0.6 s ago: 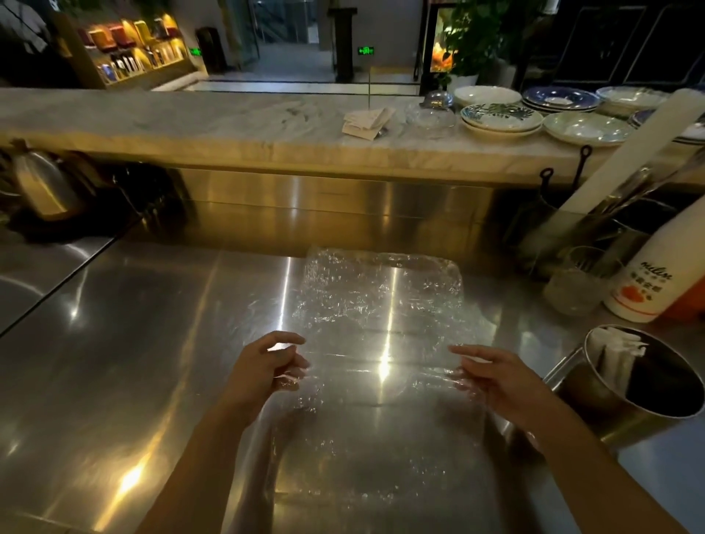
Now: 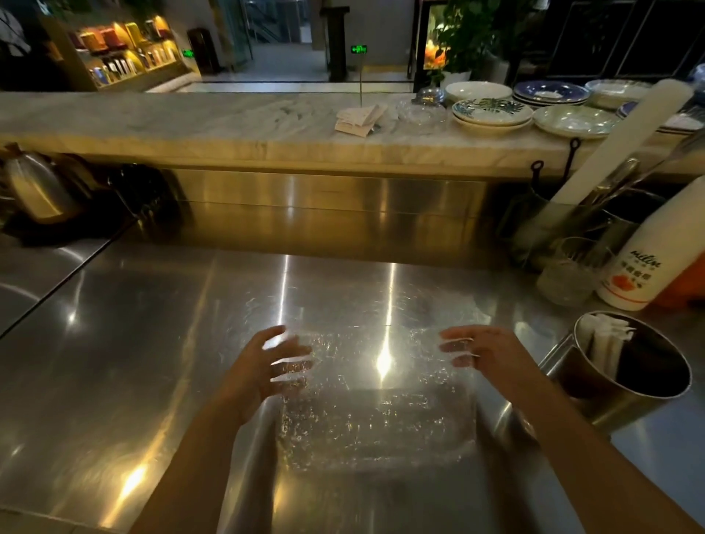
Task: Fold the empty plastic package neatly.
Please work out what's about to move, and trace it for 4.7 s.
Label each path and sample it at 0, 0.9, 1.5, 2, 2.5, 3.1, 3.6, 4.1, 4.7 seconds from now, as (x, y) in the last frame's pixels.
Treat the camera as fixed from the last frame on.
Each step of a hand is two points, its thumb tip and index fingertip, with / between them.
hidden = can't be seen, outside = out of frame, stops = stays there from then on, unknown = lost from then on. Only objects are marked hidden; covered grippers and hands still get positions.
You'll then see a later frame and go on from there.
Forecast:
clear plastic package: (379, 399) (367, 328) (392, 298) (394, 324) (394, 341) (395, 396) (391, 399) (394, 427) (388, 363)
left hand: (294, 341)/(292, 330) (342, 277)/(354, 272) (353, 306)/(345, 279) (354, 313)/(357, 311) (356, 329)/(356, 320) (346, 336)/(357, 332) (315, 369)/(330, 371) (408, 388)/(412, 357) (371, 341)/(372, 341)
right hand: (463, 335)/(446, 335) (402, 315)/(395, 289) (447, 294)/(434, 289) (447, 316)/(438, 311) (446, 337)/(435, 330) (447, 347)/(437, 337) (450, 345)/(438, 355) (415, 350)/(386, 315) (407, 358)/(426, 302)

